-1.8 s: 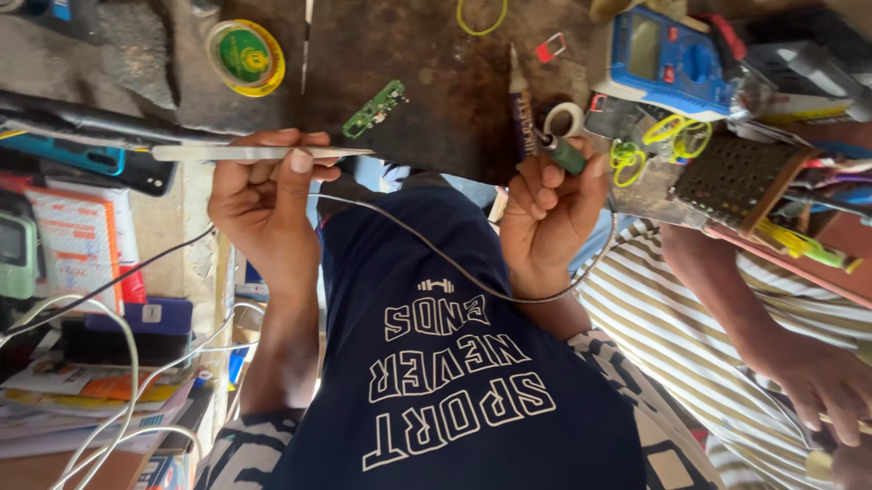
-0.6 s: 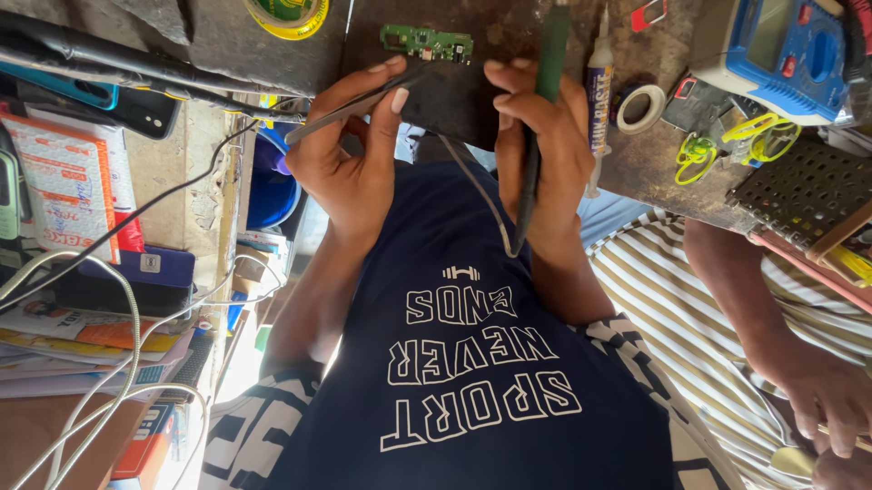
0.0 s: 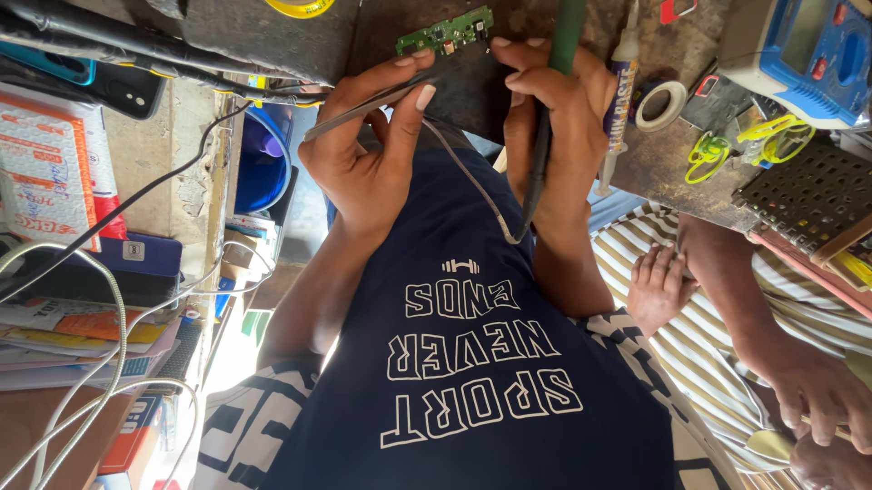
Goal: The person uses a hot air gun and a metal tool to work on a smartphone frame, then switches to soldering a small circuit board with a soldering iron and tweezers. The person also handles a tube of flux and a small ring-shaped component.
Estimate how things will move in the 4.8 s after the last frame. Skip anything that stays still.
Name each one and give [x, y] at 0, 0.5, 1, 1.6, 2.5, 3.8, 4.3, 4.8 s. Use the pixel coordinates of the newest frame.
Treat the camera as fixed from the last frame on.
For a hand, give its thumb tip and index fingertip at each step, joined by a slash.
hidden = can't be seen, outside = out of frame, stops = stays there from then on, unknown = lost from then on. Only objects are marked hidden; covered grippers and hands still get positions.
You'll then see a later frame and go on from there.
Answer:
metal tweezers: [377, 99] [379, 102] [372, 103] [390, 112] [380, 113] [391, 113] stops
green-handled soldering iron: [559, 68] [558, 71] [546, 59] [600, 107] [531, 61] [572, 107] [554, 84] [539, 63]
tiny ring-shaped component: [488, 50] [488, 50] [480, 62] [470, 74] [467, 70] [472, 70] [471, 69] hidden
left hand: [423, 86]/[409, 65] [425, 90]/[411, 69] [417, 91]/[399, 71] [428, 101]/[415, 83] [422, 102]/[402, 81] [424, 105]/[413, 84] stops
right hand: [525, 87]/[516, 82] [520, 88]/[514, 83] [479, 64]/[501, 54] [572, 177]/[590, 104] [465, 72]/[492, 56] [521, 123]/[534, 115] [487, 94]/[518, 78] [468, 78]/[506, 56]

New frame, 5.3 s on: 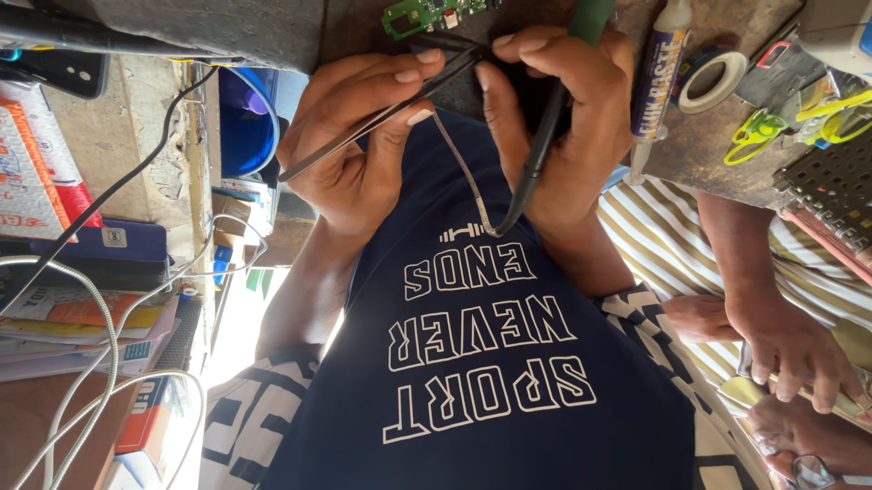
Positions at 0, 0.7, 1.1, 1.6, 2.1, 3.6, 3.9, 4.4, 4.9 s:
metal tweezers: [380, 117] [379, 119] [380, 117] [380, 119] [382, 119] [393, 129] stops
green-handled soldering iron: [578, 48] [595, 50] [594, 53] [589, 55] [597, 57] [560, 148] [558, 147] [560, 146] [720, 166]
left hand: [423, 105]/[408, 82] [423, 103]/[404, 82] [423, 105]/[408, 82] [427, 102]/[408, 80] [428, 102]/[410, 82] [449, 93]/[429, 81] stops
right hand: [479, 62]/[531, 45] [504, 72]/[561, 60] [502, 71]/[555, 58] [504, 68]/[550, 60] [520, 86]/[559, 67] [550, 161]/[550, 136] [550, 160]/[548, 136] [549, 157]/[551, 132] [624, 156]/[649, 154]

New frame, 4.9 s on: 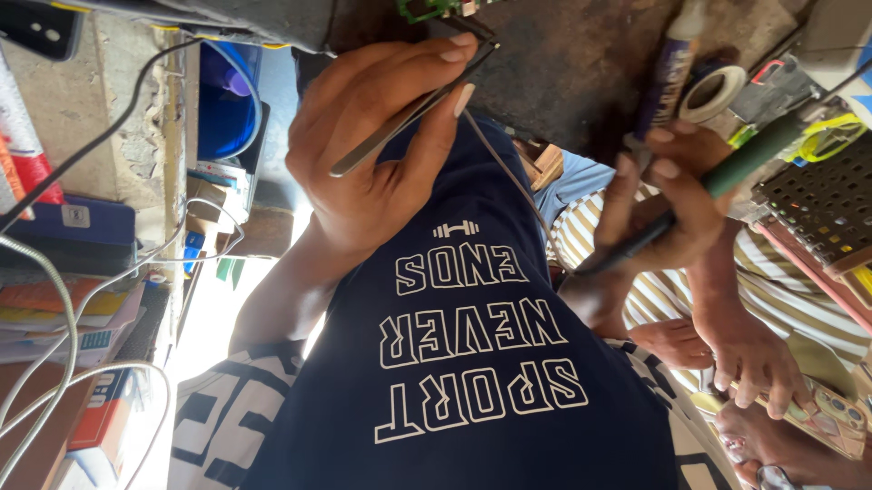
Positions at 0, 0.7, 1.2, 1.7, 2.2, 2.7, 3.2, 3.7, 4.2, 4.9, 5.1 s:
green-handled soldering iron: [722, 177] [825, 370] [857, 332] [762, 329] [759, 326] [854, 317] [630, 268] [687, 181] [611, 206] [567, 159] [562, 155]
flux paste syringe: [668, 79] [701, 229] [625, 135] [565, 101] [563, 100] [667, 95] [618, 135] [684, 63] [682, 71] stops
tiny ring-shaped component: [497, 45] [503, 55] [489, 58] [477, 58] [476, 59] [474, 57] [479, 54] [486, 58] [486, 56] [482, 46] [481, 47]
right hand: [627, 161]/[655, 160] [705, 311]/[803, 333] outside/[802, 233] [866, 342]/[685, 218] [826, 372]/[703, 236] [800, 300]/[859, 284] [565, 247]/[574, 263] [627, 157]/[628, 170] [608, 244]/[599, 193] [554, 158]/[568, 138] [550, 153]/[566, 130]

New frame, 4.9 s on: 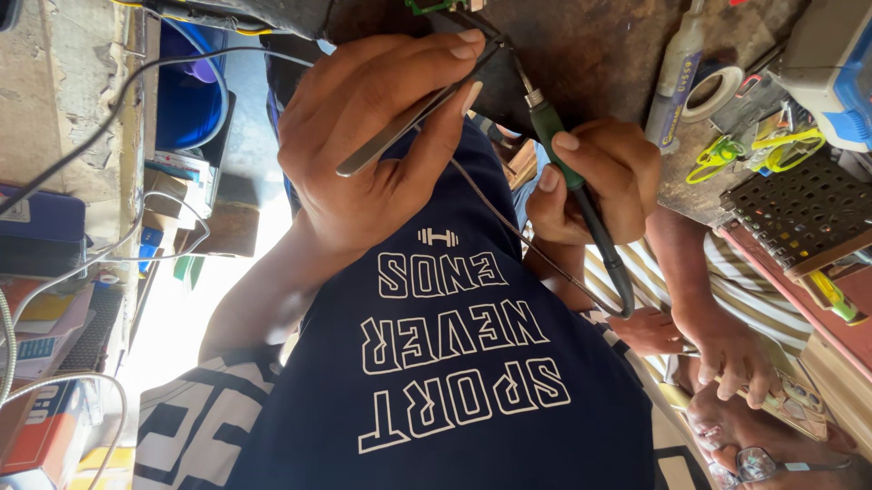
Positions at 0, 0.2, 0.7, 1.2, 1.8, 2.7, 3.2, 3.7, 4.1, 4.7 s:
metal tweezers: [414, 116] [413, 117] [415, 119] [422, 120] [420, 121] [420, 120] [417, 115] [410, 113] [419, 112] [433, 138]
left hand: [473, 80]/[459, 58] [475, 82]/[461, 60] [476, 81]/[460, 62] [481, 82]/[465, 61] [481, 80]/[465, 59] [480, 81]/[465, 61] [480, 86]/[466, 63] [476, 79]/[459, 57] [481, 80]/[466, 60] [482, 89]/[476, 66]

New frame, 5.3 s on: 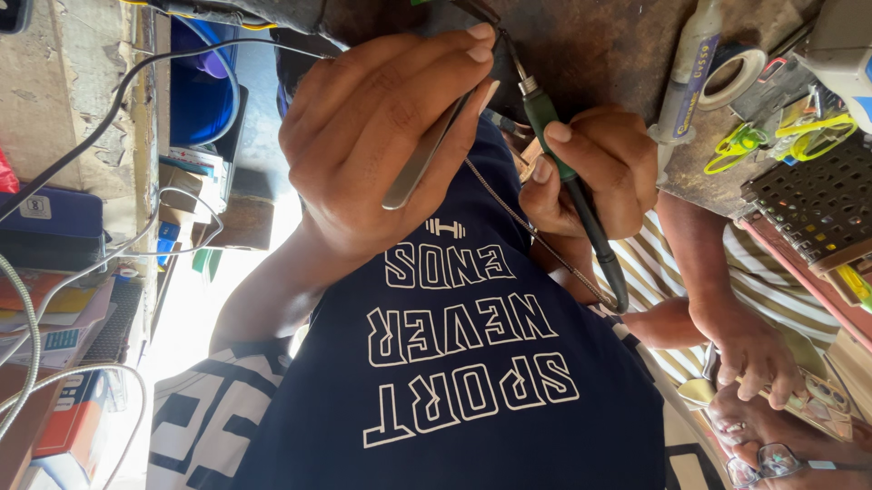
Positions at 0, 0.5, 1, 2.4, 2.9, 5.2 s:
metal tweezers: [435, 136] [433, 136] [432, 135] [325, 183] [313, 236] [163, 414]
green-handled soldering iron: [556, 151] [559, 152] [558, 153] [581, 148] [665, 162] hidden
left hand: [490, 81]/[480, 61] [478, 83]/[478, 58] [489, 82]/[475, 63] [392, 135]/[370, 130] [361, 205]/[338, 205] [195, 408]/[177, 411]
right hand: [547, 150]/[558, 127] [547, 150]/[560, 129] [547, 152]/[560, 131] [572, 156]/[590, 127] [729, 214]/[694, 155] outside

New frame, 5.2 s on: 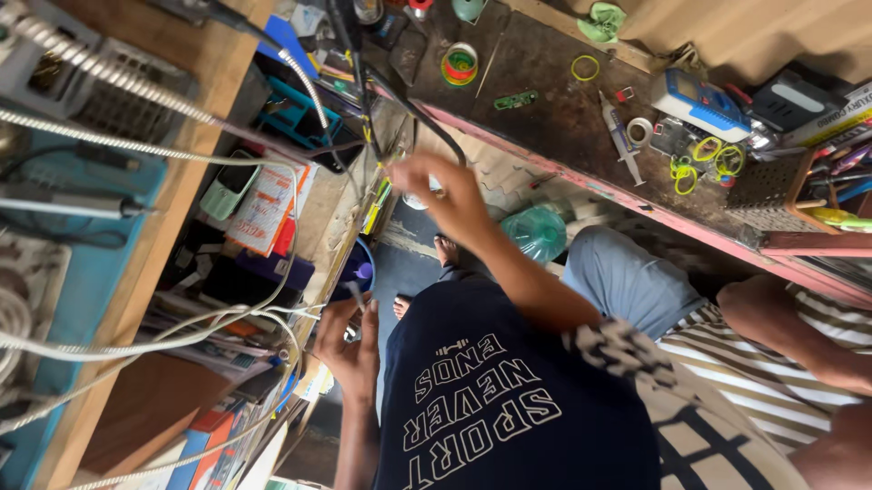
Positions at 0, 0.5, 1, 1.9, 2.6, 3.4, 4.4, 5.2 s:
metal tweezers: [357, 297] [377, 266] [371, 234] [375, 196] [379, 208] [377, 195] hidden [363, 196]
small spool of red wire: hidden hidden outside [440, 195] [439, 212] [420, 221] hidden [398, 222]
left hand: [374, 302]/[366, 295] [397, 266]/[389, 258] [391, 248]/[390, 250] [454, 212]/[402, 208] [457, 224]/[405, 218] [448, 215]/[399, 208] unknown

